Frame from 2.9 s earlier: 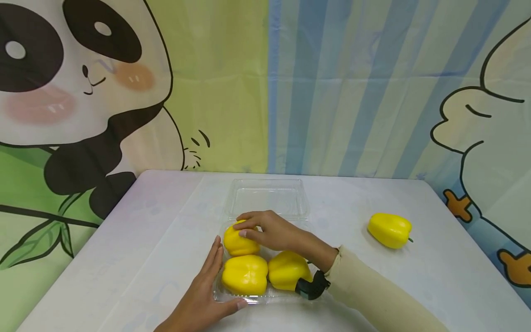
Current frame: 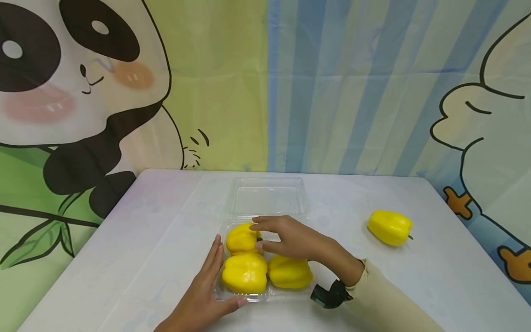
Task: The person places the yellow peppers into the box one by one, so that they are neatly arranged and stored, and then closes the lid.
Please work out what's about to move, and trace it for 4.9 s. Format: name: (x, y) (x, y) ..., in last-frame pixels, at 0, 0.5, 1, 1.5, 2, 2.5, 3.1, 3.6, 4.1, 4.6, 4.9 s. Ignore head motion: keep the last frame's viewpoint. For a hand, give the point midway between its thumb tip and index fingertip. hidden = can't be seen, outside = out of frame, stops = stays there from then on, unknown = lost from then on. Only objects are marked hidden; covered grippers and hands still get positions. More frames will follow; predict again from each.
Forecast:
right hand: (250, 240) (263, 238) (284, 231) (295, 228) (313, 223) (334, 219) (358, 214) (378, 209) (394, 210) (394, 215) (392, 219)

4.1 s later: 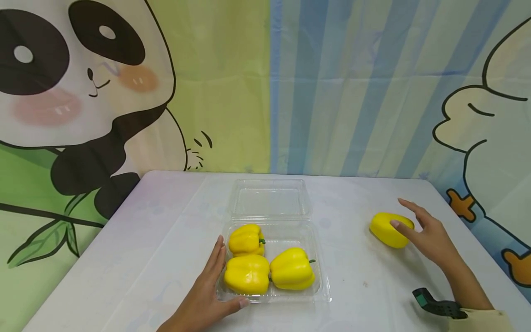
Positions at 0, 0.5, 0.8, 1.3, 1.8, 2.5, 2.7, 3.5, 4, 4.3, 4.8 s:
yellow bell pepper: (392, 230) (392, 230) (390, 229) (391, 229) (391, 229) (378, 225) (370, 225) (349, 223) (336, 224) (327, 224) (312, 225)
right hand: (396, 212) (396, 217) (395, 221) (395, 220) (395, 221) (383, 216) (376, 217) (352, 215) (339, 215) (330, 215) (314, 218)

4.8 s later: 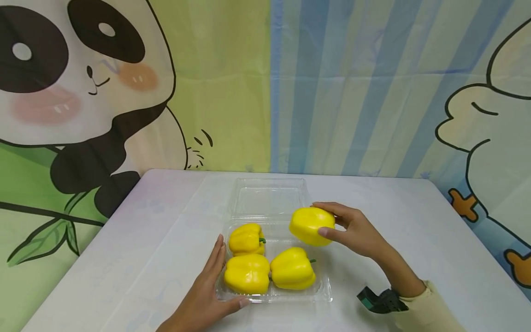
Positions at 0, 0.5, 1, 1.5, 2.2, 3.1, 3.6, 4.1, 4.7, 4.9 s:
yellow bell pepper: (313, 226) (302, 227) (297, 228) (293, 233) (288, 236) stops
right hand: (315, 218) (304, 221) (297, 222) (293, 228) (289, 230) (287, 235) (288, 237) (289, 237) (297, 220) (305, 207)

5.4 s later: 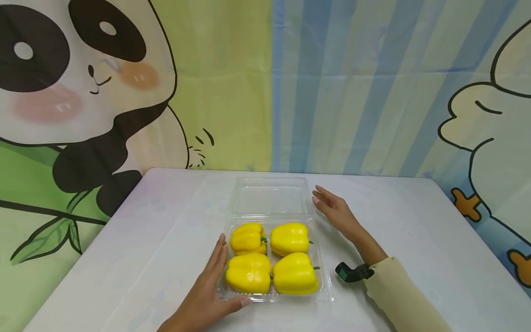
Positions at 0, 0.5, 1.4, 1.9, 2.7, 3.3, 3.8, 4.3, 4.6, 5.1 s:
right hand: (313, 193) (308, 191) (308, 187) (311, 180) (317, 175) (322, 187) (324, 199) (327, 216) (326, 221) (326, 228)

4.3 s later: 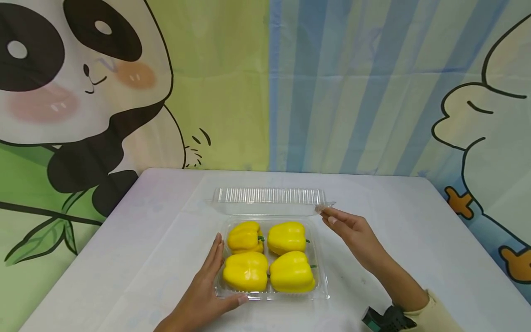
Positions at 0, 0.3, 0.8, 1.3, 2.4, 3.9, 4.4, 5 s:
left hand: (232, 269) (232, 268) (232, 267) (229, 268) (224, 262) (217, 294) stops
right hand: (323, 214) (322, 219) (323, 226) (317, 246) (317, 259) (320, 264) stops

